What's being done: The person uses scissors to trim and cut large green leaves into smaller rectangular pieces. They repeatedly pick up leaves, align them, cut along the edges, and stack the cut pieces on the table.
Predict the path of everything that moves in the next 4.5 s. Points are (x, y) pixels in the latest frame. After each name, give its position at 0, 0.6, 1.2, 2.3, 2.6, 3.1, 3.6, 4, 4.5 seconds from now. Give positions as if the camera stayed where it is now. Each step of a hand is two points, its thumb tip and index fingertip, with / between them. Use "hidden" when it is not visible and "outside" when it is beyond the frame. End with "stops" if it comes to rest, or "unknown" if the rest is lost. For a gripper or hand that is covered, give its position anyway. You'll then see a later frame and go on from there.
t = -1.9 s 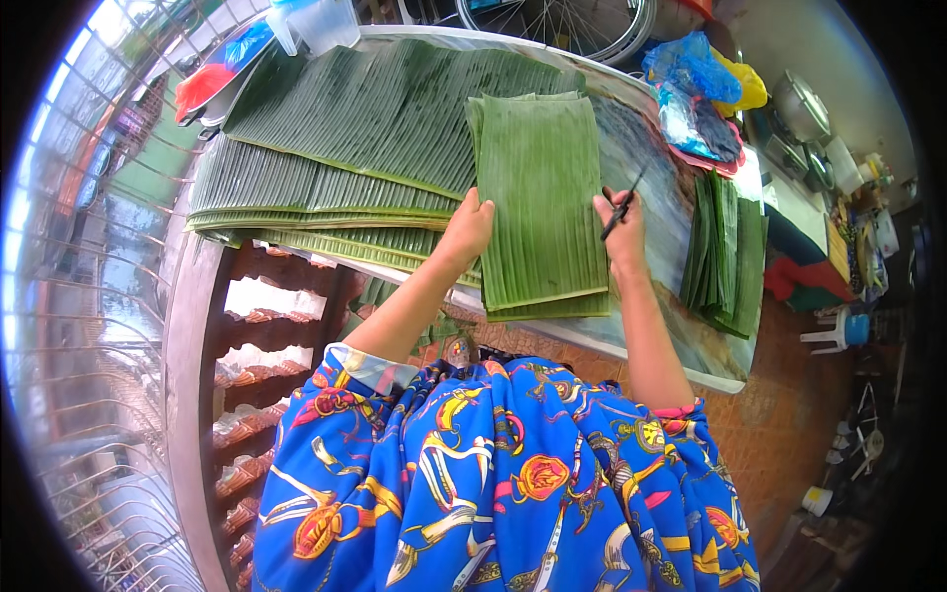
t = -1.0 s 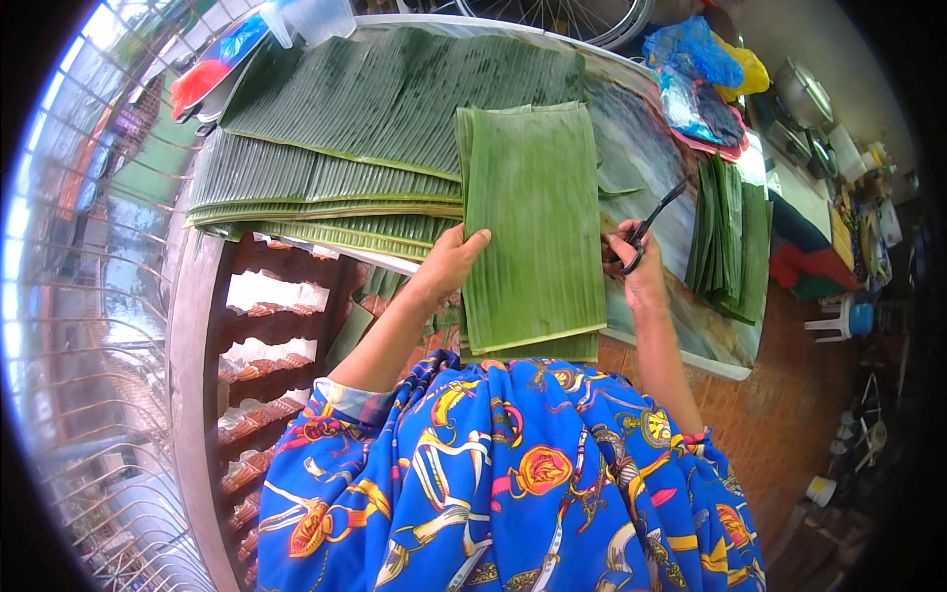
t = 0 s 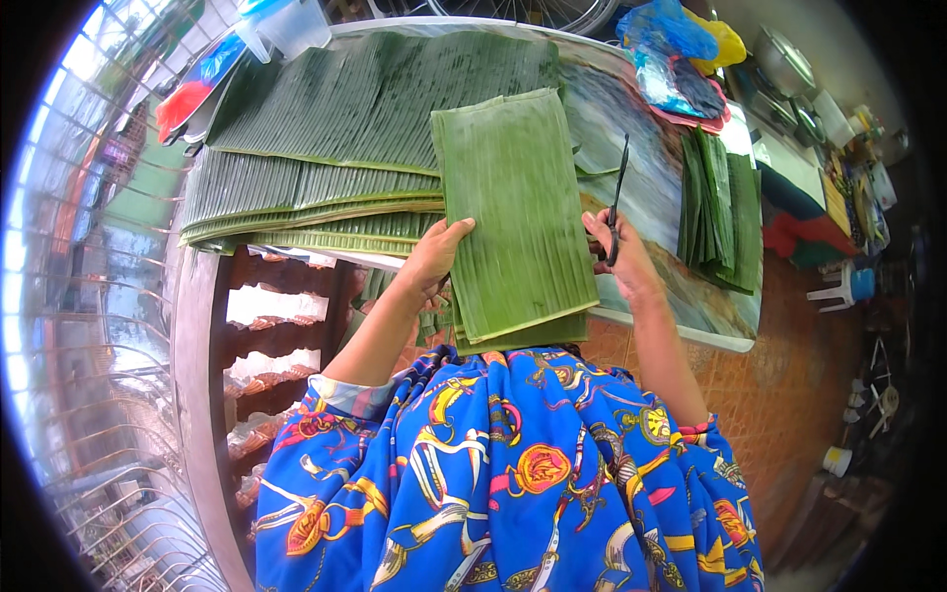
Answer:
black scissors: (614, 212) (559, 186) (544, 180) (583, 196) (548, 153) (569, 238) (536, 248) (530, 263) (504, 290)
bundle of cut banana leaf sheets: (513, 219) (516, 223) (504, 199) (508, 153) (448, 135) (391, 171) (423, 201) (421, 221) (364, 218)
left hand: (470, 220)/(478, 225) (484, 214)/(486, 221) (498, 201)/(514, 208) (519, 194)/(513, 188) (509, 209)/(525, 179) (441, 145)/(447, 153) (481, 184)/(487, 192) (482, 212)/(479, 211) (430, 186)/(427, 187)
right hand: (587, 220)/(600, 224) (567, 225)/(579, 192) (520, 215)/(526, 193) (540, 215)/(571, 207) (497, 172)/(526, 136) (569, 248)/(543, 269) (520, 257)/(506, 285) (520, 280)/(503, 308) (487, 312)/(487, 320)

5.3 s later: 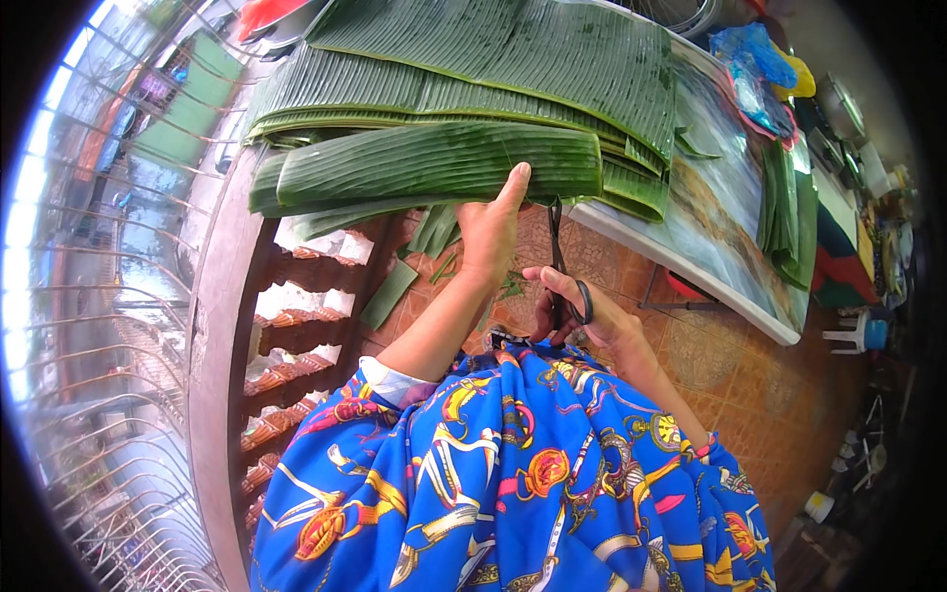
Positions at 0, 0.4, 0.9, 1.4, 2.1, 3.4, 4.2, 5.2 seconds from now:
black scissors: (558, 260) (559, 269) (557, 268) (559, 265) (580, 246) (581, 262) (611, 274) (628, 277)
bundle of cut banana leaf sheets: (429, 167) (446, 174) (429, 178) (430, 180) (446, 162) (465, 182) (484, 189) (525, 193)
left hand: (526, 170)/(515, 158) (532, 188)/(526, 179) (529, 183)/(520, 171) (537, 192)/(528, 186) (564, 177)/(558, 171) (566, 192)/(560, 180) (595, 202)/(594, 201) (609, 202)/(610, 207)
right hand: (542, 270)/(529, 280) (539, 280)/(536, 293) (542, 280)/(530, 296) (541, 270)/(542, 300) (550, 257)/(562, 271) (560, 275)/(563, 293) (599, 297)/(594, 298) (615, 289)/(609, 296)

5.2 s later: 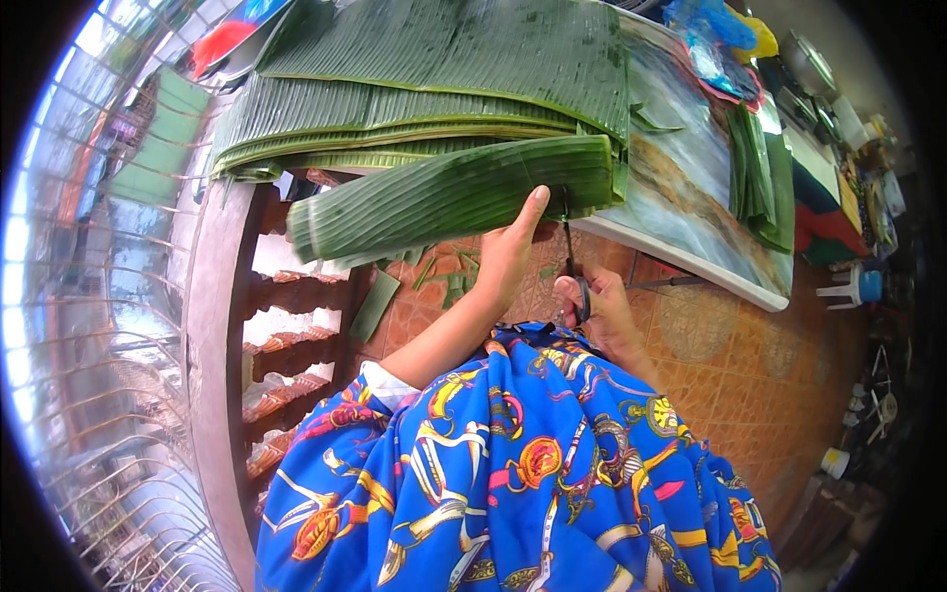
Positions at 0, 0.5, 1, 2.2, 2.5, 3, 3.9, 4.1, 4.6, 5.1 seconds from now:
black scissors: (571, 263) (594, 271) (591, 313) (599, 317) (602, 319) (601, 315) (607, 316) (607, 308) stops
bundle of cut banana leaf sheets: (456, 195) (489, 220) (478, 268) (483, 306) (486, 309) (482, 310) stops
left hand: (541, 193)/(545, 196) (558, 188)/(546, 160) (546, 245)/(543, 231) (544, 270)/(545, 259) (547, 266)/(549, 257) (548, 270)/(552, 262) (555, 272)/(556, 271) (559, 270)/(559, 267) (553, 273)/(553, 271) (552, 270)/(546, 276)
right hand: (559, 278)/(556, 284) (588, 277)/(586, 289) (583, 339)/(584, 335) (594, 344)/(596, 340) (595, 346)/(591, 335) (592, 345)/(592, 330) (592, 341)/(592, 327) (589, 330)/(583, 311) (586, 329)/(579, 308) (582, 325)/(573, 299)

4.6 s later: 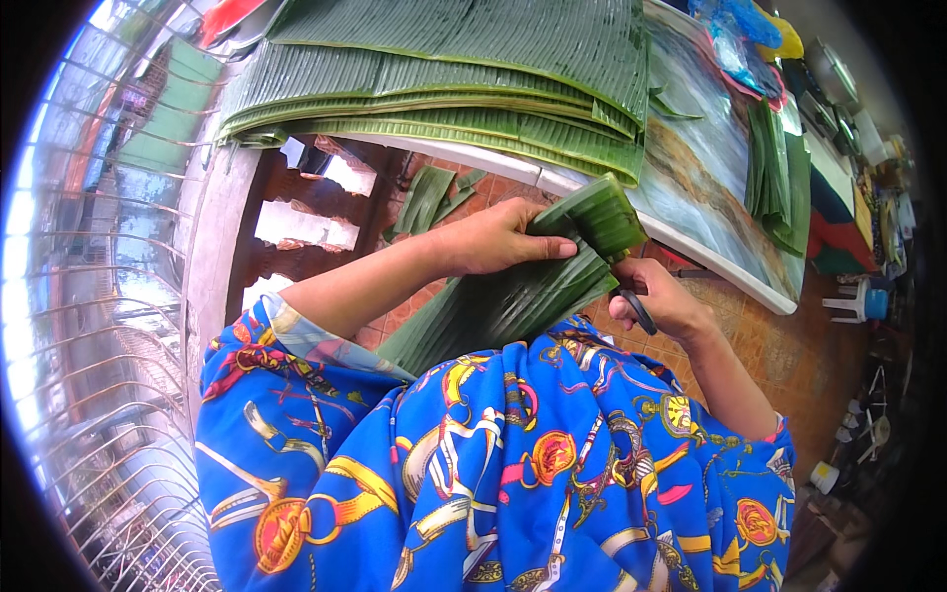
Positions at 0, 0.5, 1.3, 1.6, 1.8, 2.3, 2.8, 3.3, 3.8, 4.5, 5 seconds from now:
black scissors: (623, 290) (619, 289) (612, 291) (605, 280) (605, 278) (598, 276) (594, 282) (590, 278) (591, 282) (616, 181) (626, 16)
bundle of cut banana leaf sheets: (499, 293) (496, 295) (494, 301) (490, 292) (490, 295) (488, 292) (488, 299) (490, 300) (488, 299) (462, 266) (489, 161)
left hand: (572, 252)/(568, 251) (571, 249)/(561, 256) (564, 253)/(553, 262) (557, 246)/(552, 251) (557, 244)/(551, 254) (548, 244)/(550, 250) (547, 254)/(547, 264) (548, 258)/(549, 268) (549, 256)/(547, 268) (548, 195)/(539, 194) (518, 97)/(515, 92)
right hand: (602, 313)/(593, 292) (597, 308)/(586, 282) (591, 308)/(576, 279) (580, 298)/(563, 262) (584, 295)/(566, 267) (572, 288)/(567, 279) (570, 293)/(566, 292) (566, 292)/(561, 282) (568, 296)/(566, 289) (606, 222)/(589, 205) (571, 56)/(567, 31)

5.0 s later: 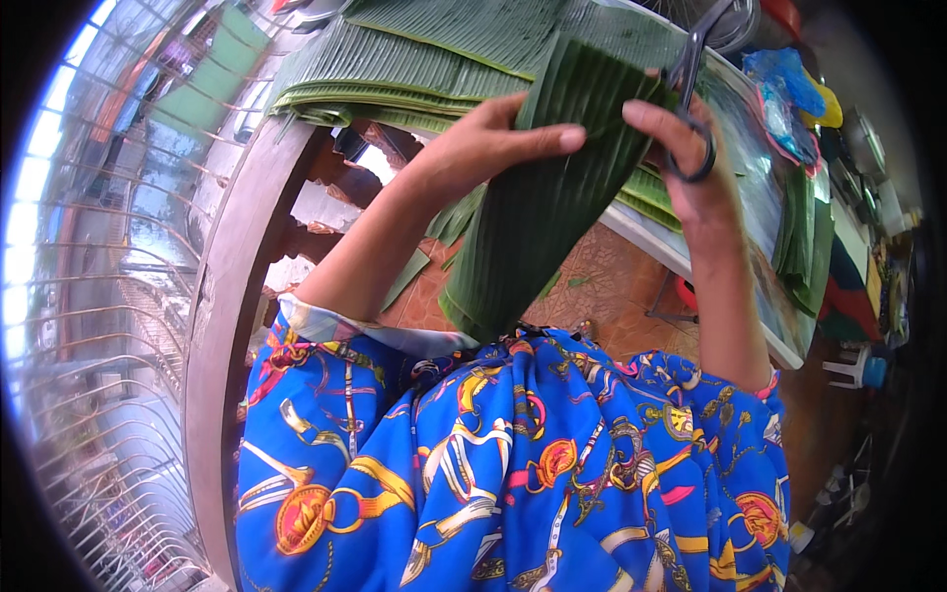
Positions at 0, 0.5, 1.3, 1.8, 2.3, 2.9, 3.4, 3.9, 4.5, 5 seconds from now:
black scissors: (687, 77) (660, 64) (635, 130) (634, 170) (638, 201) (638, 325) (619, 322) (617, 310) stops
bundle of cut banana leaf sheets: (545, 192) (519, 126) (545, 173) (559, 185) (573, 185) (569, 180) (563, 177) (557, 178) stops
left hand: (581, 138)/(576, 132) (530, 130)/(532, 116) (561, 192)/(570, 169) (573, 220)/(575, 201) (582, 217)/(584, 203) (603, 201)/(580, 190) (588, 197)/(554, 189) (583, 196)/(550, 192) (585, 195)/(572, 202) (634, 234)/(625, 235)
right hand: (634, 107)/(632, 82) (620, 80)/(614, 66) (602, 193)/(589, 153) (598, 220)/(598, 187) (605, 202)/(618, 166) (613, 339)/(608, 349) (599, 331)/(588, 357) (601, 311)/(588, 347) (606, 302)/(594, 337) (606, 310)/(596, 343)

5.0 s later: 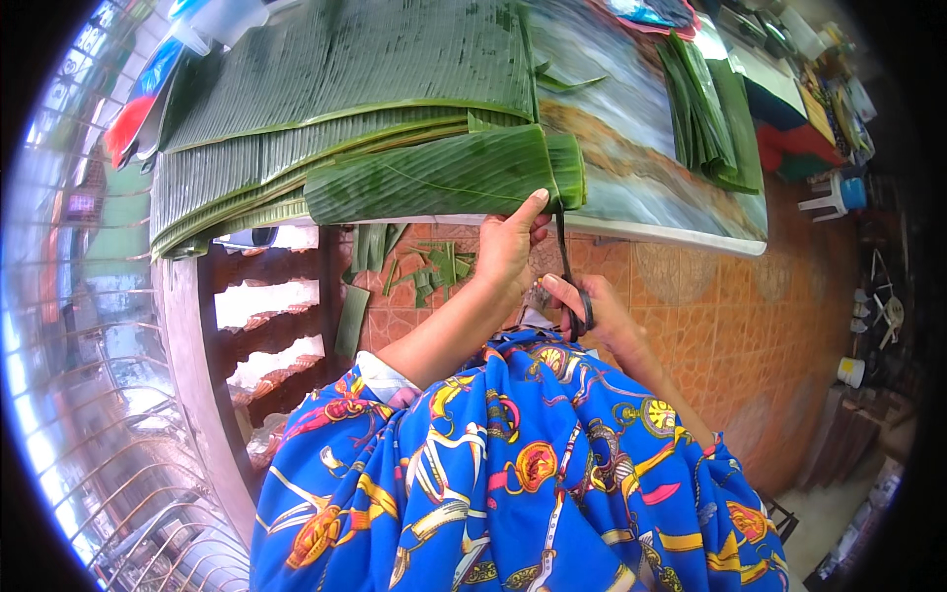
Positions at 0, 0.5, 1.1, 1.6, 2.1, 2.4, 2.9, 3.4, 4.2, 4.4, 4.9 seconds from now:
black scissors: (567, 268) (568, 267) (574, 270) (582, 267) (586, 269) (590, 259) (597, 254) (601, 244) (627, 233) (624, 235) (654, 222)
bundle of cut banana leaf sheets: (444, 178) (450, 179) (458, 189) (463, 195) (469, 199) (471, 200) (474, 203) (476, 209) (470, 213) (468, 210) (489, 220)
left hand: (543, 192)/(537, 196) (552, 201)/(547, 199) (563, 214)/(558, 213) (569, 222)/(562, 218) (573, 229)/(566, 221) (577, 233)/(569, 225) (580, 235)/(578, 233) (581, 242)/(578, 242) (565, 277)/(564, 254) (551, 273)/(551, 254) (366, 210)/(430, 199)
right hand: (548, 278)/(555, 309) (547, 273)/(555, 306) (553, 274)/(558, 307) (560, 269)/(567, 297) (562, 263)/(564, 286) (566, 250)/(568, 274) (575, 239)/(571, 265) (579, 231)/(580, 260) (593, 240)/(599, 242) (586, 246)/(596, 239) (616, 232)/(629, 222)

